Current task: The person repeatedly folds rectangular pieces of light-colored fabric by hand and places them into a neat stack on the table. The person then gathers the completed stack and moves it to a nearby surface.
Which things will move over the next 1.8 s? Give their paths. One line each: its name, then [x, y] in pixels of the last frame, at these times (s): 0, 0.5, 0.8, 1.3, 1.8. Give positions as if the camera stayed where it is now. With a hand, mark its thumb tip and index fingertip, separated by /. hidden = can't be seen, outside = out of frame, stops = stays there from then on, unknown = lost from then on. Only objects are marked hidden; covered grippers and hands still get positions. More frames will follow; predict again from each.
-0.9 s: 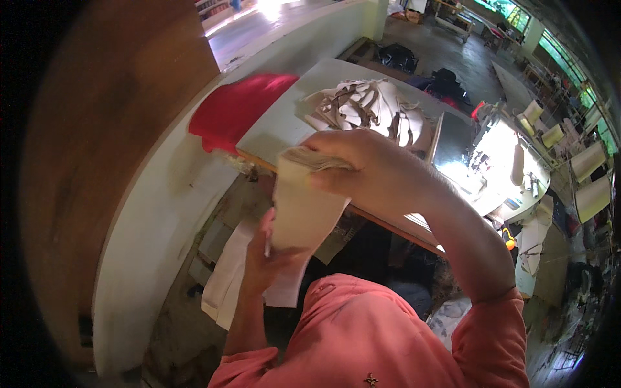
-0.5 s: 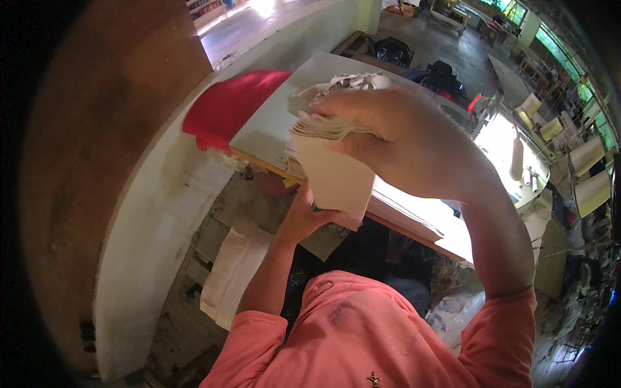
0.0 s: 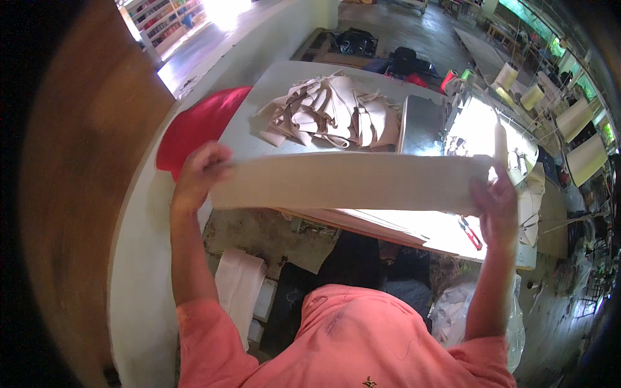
stack of long cream fabric strips: [349, 181] [347, 200] [346, 202] [348, 208] [351, 207]
left hand: [232, 175]/[233, 160] [278, 159]/[273, 149] [274, 158]/[266, 157] [300, 172]/[294, 168] [295, 170]/[290, 167]
right hand: [471, 179]/[472, 158] [440, 225]/[446, 210] [434, 230]/[442, 206] [409, 242]/[417, 216] [502, 224]/[504, 222]

